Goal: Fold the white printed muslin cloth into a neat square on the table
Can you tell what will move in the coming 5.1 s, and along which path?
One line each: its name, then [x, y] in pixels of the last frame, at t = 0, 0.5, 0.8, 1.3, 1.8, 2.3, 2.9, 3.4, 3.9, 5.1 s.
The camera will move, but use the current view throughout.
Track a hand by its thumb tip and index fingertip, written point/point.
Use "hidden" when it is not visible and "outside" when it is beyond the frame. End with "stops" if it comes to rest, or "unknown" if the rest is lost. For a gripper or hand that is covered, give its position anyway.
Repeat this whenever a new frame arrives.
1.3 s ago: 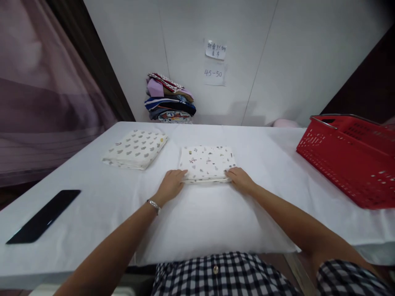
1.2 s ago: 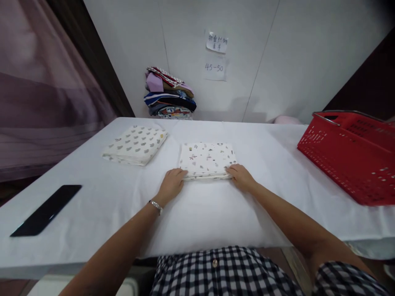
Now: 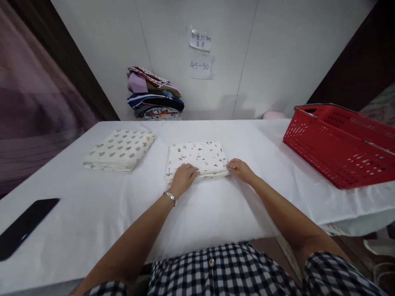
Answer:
right hand: [229, 168]/[225, 168] [230, 167]/[225, 167] [232, 166]/[227, 166] [233, 170]/[227, 170] [232, 169]/[228, 170] [234, 172]/[228, 172] [234, 173]/[230, 173] [234, 174]/[230, 173] [233, 174]/[229, 172] [227, 174]/[224, 176]

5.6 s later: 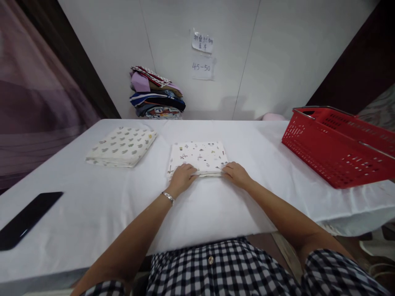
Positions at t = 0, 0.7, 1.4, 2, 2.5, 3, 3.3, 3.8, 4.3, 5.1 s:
left hand: [197, 175]/[198, 172] [198, 173]/[200, 173] [198, 179]/[202, 175] [176, 179]/[179, 177] [166, 184]/[169, 180] [168, 181]/[169, 182] [165, 182]/[166, 175] [164, 182]/[169, 173] [167, 177]/[171, 174] [166, 178]/[172, 177]
right hand: [224, 174]/[223, 173] [227, 172]/[223, 172] [226, 177]/[221, 175] [218, 182]/[212, 174] [220, 182]/[213, 174] [220, 181]/[212, 174] [221, 181]/[212, 174] stops

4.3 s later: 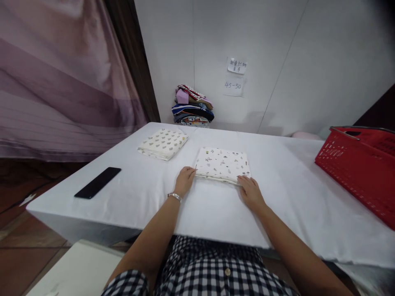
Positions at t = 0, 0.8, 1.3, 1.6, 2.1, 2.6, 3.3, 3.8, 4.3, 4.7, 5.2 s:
left hand: [194, 172]/[197, 171] [193, 173]/[197, 173] [195, 173]/[198, 173] [203, 173]/[205, 171] [203, 172]/[205, 174] [203, 174]/[205, 174] [200, 174]/[201, 176] [218, 183]/[220, 172] [213, 183]/[217, 175] [209, 167]/[209, 161] [209, 169]/[208, 163]
right hand: [243, 188]/[237, 180] [243, 188]/[237, 180] [244, 188]/[237, 179] [244, 188]/[237, 179] [243, 188]/[237, 179] [243, 188]/[237, 179] [244, 189]/[236, 179] [244, 189]/[236, 180] [217, 181]/[215, 171] [216, 186]/[214, 174] [233, 163]/[237, 157]

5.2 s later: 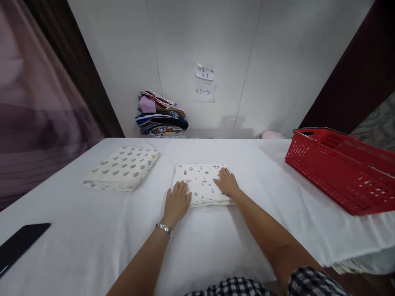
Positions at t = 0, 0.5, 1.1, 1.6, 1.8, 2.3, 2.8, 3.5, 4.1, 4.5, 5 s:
left hand: [189, 194]/[187, 185] [192, 182]/[186, 172] [192, 181]/[185, 173] [193, 174]/[186, 167] [188, 172]/[185, 167] [181, 187]/[172, 184] [180, 195]/[173, 186] [204, 201]/[205, 201] [205, 205]/[206, 202] [204, 203]/[206, 202] [204, 201]/[205, 202]
right hand: [215, 178]/[219, 170] [215, 179]/[218, 171] [215, 173]/[220, 165] [215, 173]/[220, 165] [217, 172]/[220, 165] [230, 193]/[232, 182] [235, 192]/[233, 182] [222, 198]/[218, 197] [223, 201]/[219, 199] [224, 200]/[218, 198] [225, 198]/[220, 198]

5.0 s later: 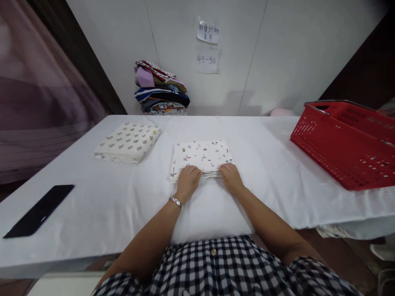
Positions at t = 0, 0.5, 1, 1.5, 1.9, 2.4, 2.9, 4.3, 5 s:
left hand: [201, 172]/[202, 174] [201, 172]/[201, 175] [201, 172]/[201, 175] [203, 176]/[203, 175] [202, 173]/[201, 176] [202, 173]/[201, 176] [201, 177]/[205, 177] [203, 178]/[205, 176] [196, 182]/[199, 178]
right hand: [221, 171]/[217, 171] [218, 174]/[215, 171] [220, 172]/[216, 170] [219, 176]/[215, 173] [220, 174]/[216, 173] [220, 174]/[216, 173] [220, 174]/[217, 173] [220, 175]/[216, 174] [223, 179]/[215, 177]

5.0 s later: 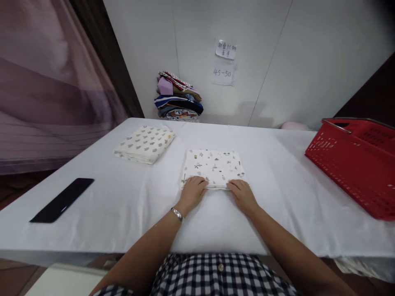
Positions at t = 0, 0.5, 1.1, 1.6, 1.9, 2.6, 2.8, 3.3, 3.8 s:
white muslin cloth with small mixed prints: [214, 169] [221, 165] [222, 164] [222, 165] [221, 164] [221, 163] stops
left hand: [206, 189]/[210, 185] [215, 197]/[216, 190] [209, 196]/[211, 190] [210, 195]/[208, 192] [209, 193]/[209, 195] [210, 193]/[210, 194] [210, 193]/[208, 196] [218, 191]/[219, 190] [216, 191]/[219, 190]
right hand: [233, 189]/[226, 186] [244, 181]/[237, 172] [221, 190]/[214, 186] [215, 192]/[211, 190] [213, 191]/[209, 191] [213, 192]/[210, 193] [218, 190]/[215, 189] [260, 161]/[257, 165] [253, 159]/[254, 162]

